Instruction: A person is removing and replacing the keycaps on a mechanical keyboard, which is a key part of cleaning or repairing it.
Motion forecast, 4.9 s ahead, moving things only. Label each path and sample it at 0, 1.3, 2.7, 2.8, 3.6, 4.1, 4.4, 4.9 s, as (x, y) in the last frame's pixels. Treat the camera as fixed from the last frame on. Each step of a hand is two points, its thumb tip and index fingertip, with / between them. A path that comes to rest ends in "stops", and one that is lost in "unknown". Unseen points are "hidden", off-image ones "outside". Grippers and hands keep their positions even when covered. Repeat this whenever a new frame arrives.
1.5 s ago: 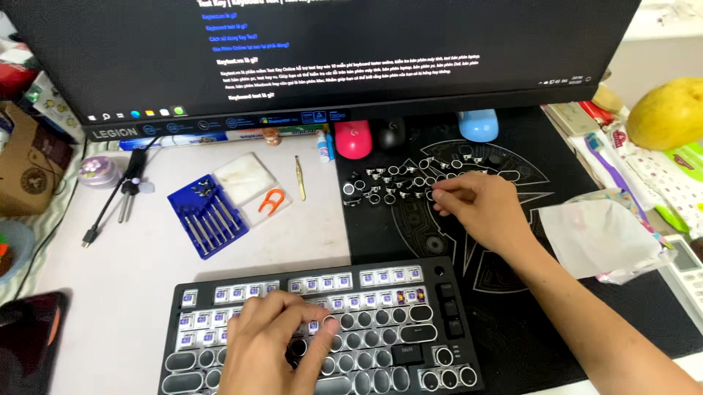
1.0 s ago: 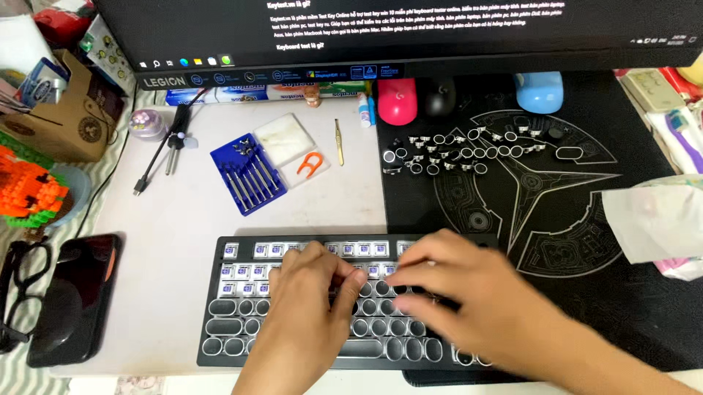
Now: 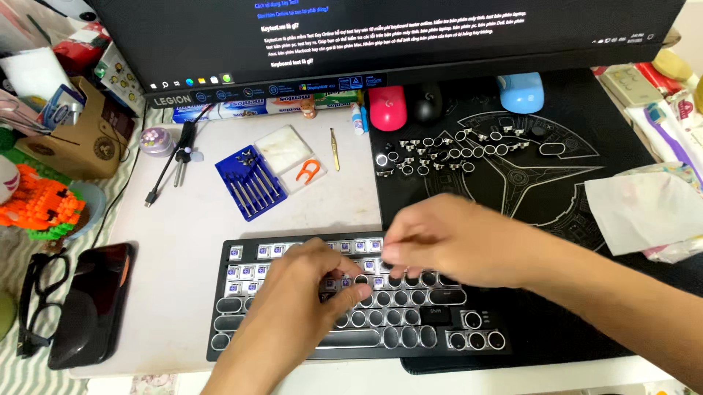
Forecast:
round black keycap: (387, 264) (491, 164) hidden hidden hidden hidden hidden hidden
round black keycap: (361, 281) hidden (467, 167) (465, 168) (465, 168) (465, 168) hidden hidden
round black keycap: (418, 296) (418, 296) (418, 296) (418, 296) (404, 276) (502, 190) (516, 168) (526, 161)
round black keycap: (401, 297) (401, 297) (401, 297) (401, 297) (389, 278) (395, 273) (461, 198) (511, 162)
left hand: (369, 291)/(363, 279) (350, 296)/(350, 292) (495, 172)/(493, 158) (475, 177)/(453, 186) (395, 278)/(380, 286) (396, 267)/(372, 290) (463, 192)/(455, 196) (506, 160)/(499, 163)
right hand: (383, 257)/(386, 267) (493, 174)/(485, 159) (519, 164)/(512, 152) (506, 168)/(502, 160) (403, 277)/(407, 282) (504, 187)/(498, 193) (517, 165)/(517, 161) (531, 155)/(523, 149)

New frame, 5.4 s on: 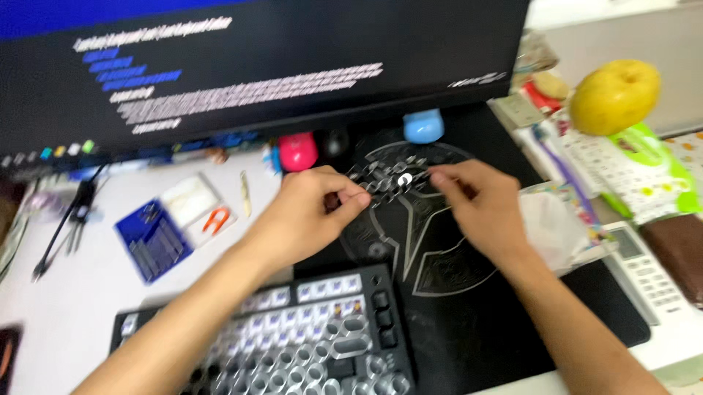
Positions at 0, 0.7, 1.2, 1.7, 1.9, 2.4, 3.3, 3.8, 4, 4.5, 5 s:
oval black keycap: (354, 324) (356, 330) (350, 332) (337, 316) (388, 251) (470, 198) (459, 195) (451, 193) stops
round black keycap: (332, 331) (332, 331) (334, 323) (325, 313) (312, 300) (447, 200) hidden hidden hidden hidden hidden
oval black keycap: outside outside outside outside outside outside outside outside (121, 389) (135, 378) (133, 370)
round black keycap: (135, 392) (135, 392) (135, 392) (135, 392) (135, 392) (135, 392) (135, 392) (135, 392) (135, 392) (148, 381) (130, 384)
left hand: (360, 201)/(363, 204) (336, 346)/(331, 328) (340, 316)/(326, 334) (323, 315)/(310, 340) (316, 302)/(310, 318) (446, 204)/(444, 201) (333, 220)/(340, 228) (93, 383)/(113, 389) (106, 380)/(117, 382) (119, 375)/(126, 380) (119, 378)/(123, 382)
right hand: (435, 176)/(430, 172) (358, 351)/(362, 328) (354, 341)/(374, 339) (346, 322)/(342, 324) (390, 252)/(386, 258) (475, 199)/(467, 191) (482, 190)/(476, 180) (166, 394)/(177, 387) outside (153, 381)/(166, 376) (136, 375)/(153, 373)

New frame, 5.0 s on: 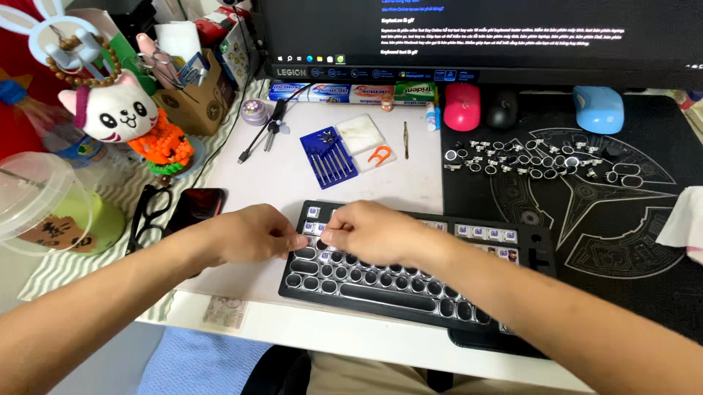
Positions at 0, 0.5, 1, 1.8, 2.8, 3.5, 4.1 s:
oval black keycap: (306, 242) (302, 245) (410, 191) (453, 178) stops
round black keycap: (323, 244) (324, 244) (449, 203) (478, 168) hidden hidden hidden
round black keycap: hidden hidden hidden hidden (327, 258) (491, 167) (485, 175)
left hand: (302, 242)/(295, 250) (300, 245)/(291, 250) (405, 187)/(392, 199) (436, 165)/(421, 176) (334, 296)/(314, 264) (343, 272)/(344, 250) (351, 268)/(338, 261)
right hand: (332, 237)/(332, 245) (330, 239)/(331, 245) (454, 204)/(449, 215) (482, 172)/(481, 174) (336, 262)/(339, 264) (500, 180)/(486, 165) (486, 184)/(484, 166)

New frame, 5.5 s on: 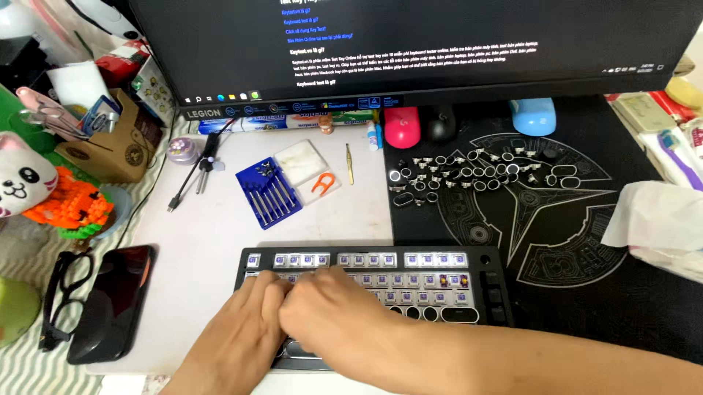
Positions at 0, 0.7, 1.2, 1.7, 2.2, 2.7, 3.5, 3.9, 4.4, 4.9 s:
round black keycap: (288, 313) (459, 203) (456, 195) (461, 190) hidden hidden hidden hidden hidden hidden
round black keycap: hidden (384, 232) (444, 196) (443, 196) (442, 200) (442, 200) (442, 200) (442, 200) hidden hidden
round black keycap: hidden hidden hidden hidden (379, 311) (341, 308) (338, 310) (492, 216) (487, 199) (474, 193)
round black keycap: hidden hidden hidden hidden (364, 310) (329, 310) (323, 311) (384, 237) (473, 192) (458, 191)
left hand: (273, 309)/(285, 315) (388, 238)/(376, 229) (445, 200)/(443, 189) (442, 207)/(443, 191) (350, 299)/(353, 295) (330, 313)/(328, 317) (319, 306)/(321, 314) (382, 237)/(367, 256) (466, 198)/(467, 195) (427, 201)/(431, 209)
right hand: (325, 317)/(319, 326) (456, 216)/(457, 205) (462, 202)/(461, 206) (470, 195)/(462, 199) (388, 327)/(377, 301) (336, 316)/(353, 320) (348, 312)/(353, 324) (495, 211)/(491, 217) (491, 194)/(486, 195) (501, 206)/(492, 205)

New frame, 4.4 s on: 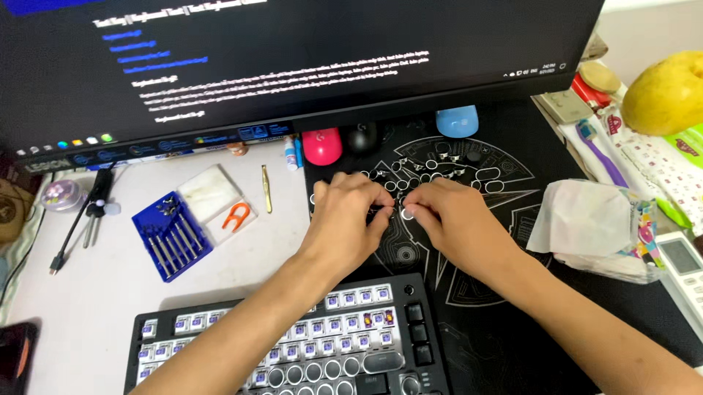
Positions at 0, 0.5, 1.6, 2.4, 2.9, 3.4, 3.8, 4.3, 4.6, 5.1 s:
round black keycap: (408, 213) (382, 217) hidden hidden hidden hidden hidden hidden hidden hidden
round black keycap: (390, 208) (358, 223) hidden hidden hidden hidden hidden hidden hidden hidden
round black keycap: hidden hidden (299, 381) (429, 200) hidden hidden hidden hidden hidden hidden
round black keycap: (280, 376) (280, 376) (280, 376) (275, 379) (270, 384) (262, 376) (417, 196) (412, 204) hidden hidden
left hand: (385, 215)/(386, 212) (325, 239)/(332, 246) (278, 368)/(272, 374) (274, 371)/(266, 379) outside/(266, 379) outside/(265, 390) (266, 383)/(269, 367) outside/(268, 371) outside/(283, 368) (310, 367)/(299, 372)
right hand: (410, 208)/(406, 208) (409, 231)/(403, 227) (299, 376)/(309, 371) (432, 202)/(429, 197) outside/(284, 382) (261, 376)/(282, 392) (422, 202)/(418, 192) (416, 210)/(414, 199) (343, 321)/(343, 326) (328, 367)/(338, 379)

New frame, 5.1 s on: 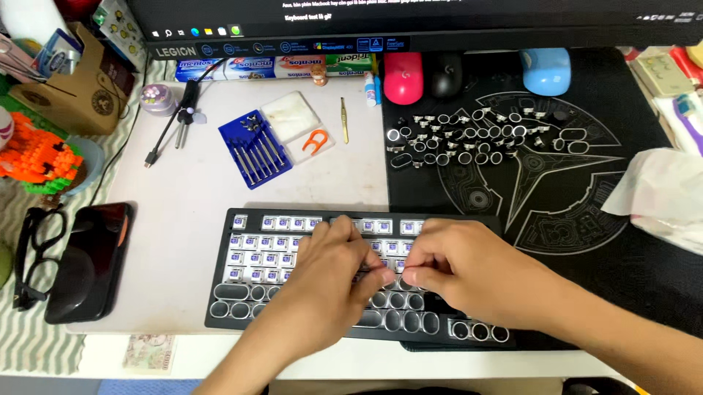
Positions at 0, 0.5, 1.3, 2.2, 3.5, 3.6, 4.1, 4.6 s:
round black keycap: (405, 281) (427, 276) (518, 185) hidden hidden hidden hidden hidden
round black keycap: (389, 281) (410, 271) (512, 186) hidden hidden hidden hidden hidden
round black keycap: (425, 281) (425, 281) (425, 281) (425, 281) (544, 160) (567, 158) (544, 154) hidden
left hand: (390, 273)/(377, 277) (404, 267)/(399, 273) (515, 192)/(508, 186) (364, 353)/(347, 284) (386, 342)/(362, 221) (385, 341)/(358, 218) (381, 337)/(355, 213) (382, 339)/(352, 213)
right hand: (408, 275)/(417, 286) (431, 279)/(436, 274) (527, 187)/(524, 191) (535, 154)/(541, 146) (544, 176)/(539, 153) (566, 169)/(560, 153) (544, 164)/(544, 146) (492, 212)/(486, 198)

